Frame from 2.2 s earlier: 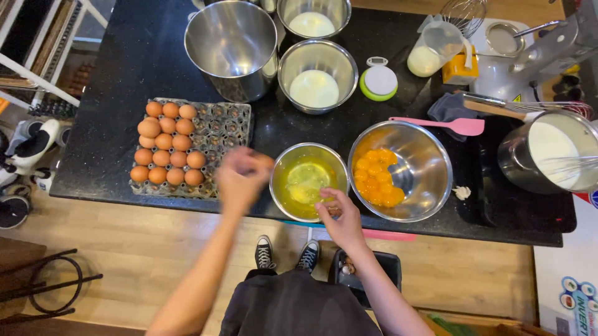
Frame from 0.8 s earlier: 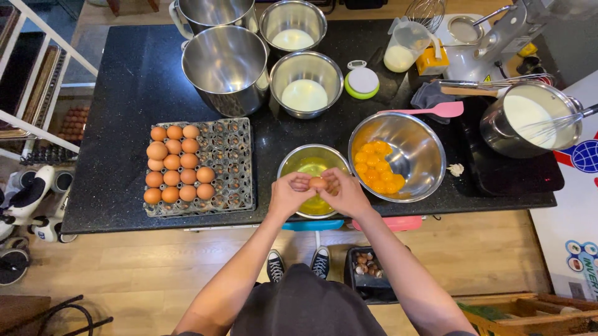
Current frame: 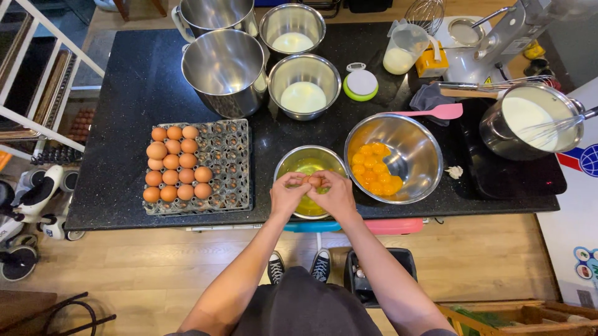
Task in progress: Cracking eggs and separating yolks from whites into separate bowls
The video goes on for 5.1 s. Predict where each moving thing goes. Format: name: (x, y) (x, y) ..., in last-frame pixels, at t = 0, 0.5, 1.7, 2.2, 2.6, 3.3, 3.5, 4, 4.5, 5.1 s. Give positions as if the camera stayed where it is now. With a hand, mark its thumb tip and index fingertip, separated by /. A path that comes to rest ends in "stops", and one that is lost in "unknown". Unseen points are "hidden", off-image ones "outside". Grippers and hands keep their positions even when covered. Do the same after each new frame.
brown egg: (313, 181) (312, 176) (306, 173) (308, 175) (309, 175) (311, 169) (314, 163) (315, 168) stops
left hand: (310, 186)/(305, 176) (308, 179)/(303, 172) (295, 172)/(295, 169) (294, 170)/(295, 171) (301, 168)/(298, 168) (307, 163)/(301, 155) (306, 155)/(299, 147) (307, 162)/(304, 160) stops
right hand: (310, 190)/(312, 176) (318, 182)/(319, 165) (326, 175)/(328, 160) (335, 171)/(328, 162) (324, 171)/(315, 163) (325, 172)/(319, 163) (331, 167)/(325, 158) (325, 163)/(323, 153) (323, 170)/(322, 159) (336, 170)/(332, 163)

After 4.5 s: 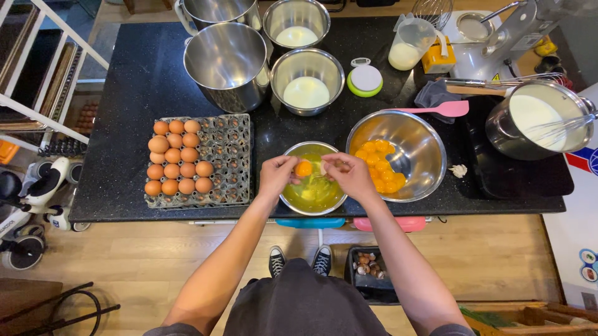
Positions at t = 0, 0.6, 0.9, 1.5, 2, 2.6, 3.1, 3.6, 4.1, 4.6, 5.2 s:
brown egg: (310, 168) (315, 169) (360, 161) (396, 163) (429, 241) hidden hidden hidden hidden hidden hidden
brown egg: (204, 169) (204, 169) (204, 169) (204, 169) (204, 169) (204, 167) (335, 189) (332, 180) (311, 170) stops
left hand: (299, 160)/(300, 160) (303, 158)/(303, 159) (348, 151)/(343, 151) (399, 154)/(388, 154) (281, 148)/(284, 147) (207, 172)/(205, 156) (328, 187)/(325, 167) (309, 185)/(305, 175) (305, 174)/(304, 163) (306, 173)/(300, 166) (309, 176)/(307, 169)
right hand: (324, 168)/(323, 157) (336, 168)/(333, 161) (386, 161)/(384, 157) (398, 166)/(398, 161) (440, 239)/(423, 238) (406, 195)/(408, 191) (328, 195)/(328, 174) (325, 186)/(327, 168) (307, 155)/(309, 165) (313, 167)/(310, 167) (314, 178)/(312, 161)

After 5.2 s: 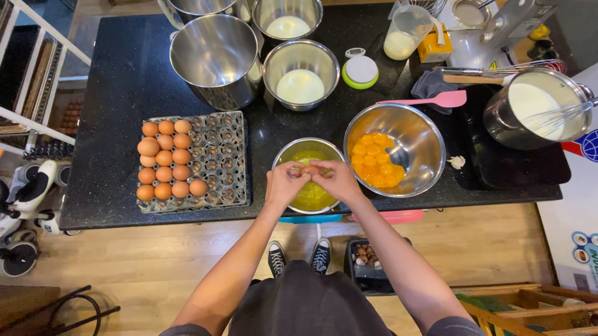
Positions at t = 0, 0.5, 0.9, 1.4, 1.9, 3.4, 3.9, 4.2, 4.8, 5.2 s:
brown egg: (310, 171) (311, 176) (310, 179) (310, 184) (311, 184) (317, 168) (320, 167) (315, 167) stops
left hand: (307, 175)/(305, 168) (309, 178)/(306, 172) (307, 182)/(303, 174) (306, 185)/(305, 178) (304, 181)/(307, 175) (308, 160)/(311, 153) (288, 147)/(290, 139) (304, 171)/(304, 164) (301, 169)/(302, 161) (300, 167)/(301, 158)
right hand: (313, 177)/(310, 160) (312, 181)/(309, 165) (312, 182)/(313, 168) (316, 182)/(314, 171) (319, 182)/(315, 171) (323, 172)/(324, 156) (328, 171)/(328, 156) (327, 169)/(327, 154) (321, 169)/(320, 153) (320, 169)/(318, 153)

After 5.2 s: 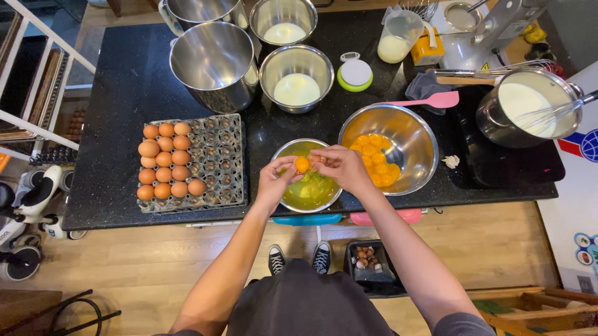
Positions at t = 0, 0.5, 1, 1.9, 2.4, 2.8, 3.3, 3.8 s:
left hand: (295, 166)/(296, 157) (289, 166)/(291, 156) (289, 165)/(292, 155) (287, 161)/(293, 155) (282, 150)/(291, 142) (295, 164)/(299, 156) (287, 163)/(289, 153) (286, 161)/(291, 152)
right hand: (314, 167)/(311, 151) (321, 158)/(313, 145) (318, 154)/(310, 138) (312, 168)/(315, 153) (320, 162)/(320, 153) (313, 162)/(313, 150) (322, 165)/(318, 157) (315, 154)/(309, 154)

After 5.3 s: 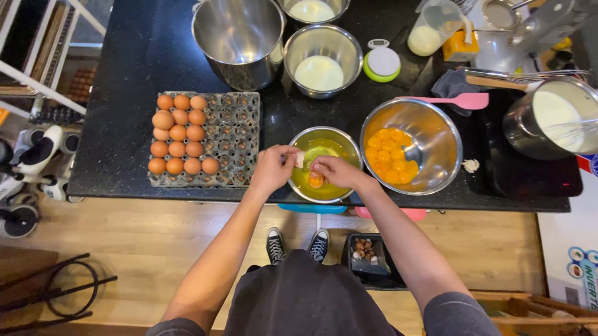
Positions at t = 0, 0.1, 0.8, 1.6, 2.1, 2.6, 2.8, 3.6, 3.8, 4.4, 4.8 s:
brown egg: (311, 174) (306, 175) (294, 172) (355, 144) (377, 150) (433, 163) (448, 207) hidden hidden hidden hidden
brown egg: (210, 166) (210, 166) (210, 166) (210, 166) (210, 166) (210, 166) (210, 166) (235, 159) (322, 179) (351, 171) (331, 163)
left hand: (293, 157)/(299, 151) (287, 155)/(293, 150) (276, 153)/(281, 148) (292, 151)/(297, 145) (354, 143)/(360, 138) (441, 170)/(441, 154) (414, 170)/(414, 153) (247, 167)/(233, 137) (331, 190)/(317, 155) (322, 174)/(318, 162) (329, 172)/(329, 157)
right hand: (313, 166)/(310, 170) (305, 168)/(304, 173) (292, 166)/(292, 173) (361, 125)/(353, 128) (393, 141)/(395, 144) (437, 164)/(429, 158) (461, 211)/(460, 210) (430, 206)/(421, 202) (355, 198)/(362, 174) (346, 180)/(346, 162) (332, 170)/(334, 156)

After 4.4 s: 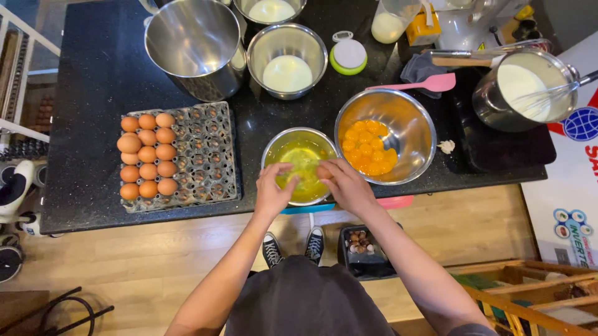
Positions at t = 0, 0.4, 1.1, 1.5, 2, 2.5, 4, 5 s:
brown egg: (326, 172) (306, 166) (299, 168) (297, 162) (297, 154) (296, 152) (302, 151) (296, 159)
left hand: (298, 179)/(292, 167) (303, 177)/(301, 161) (297, 175)/(292, 162) (290, 171)/(287, 158) (286, 162)/(284, 155) (283, 162)/(280, 151) (290, 161)/(283, 147) (286, 165)/(280, 153)
right hand: (322, 182)/(319, 164) (308, 173)/(308, 158) (303, 175)/(299, 157) (305, 169)/(302, 150) (305, 162)/(306, 142) (318, 145)/(314, 135) (317, 148)/(315, 141) (308, 161)/(307, 149)

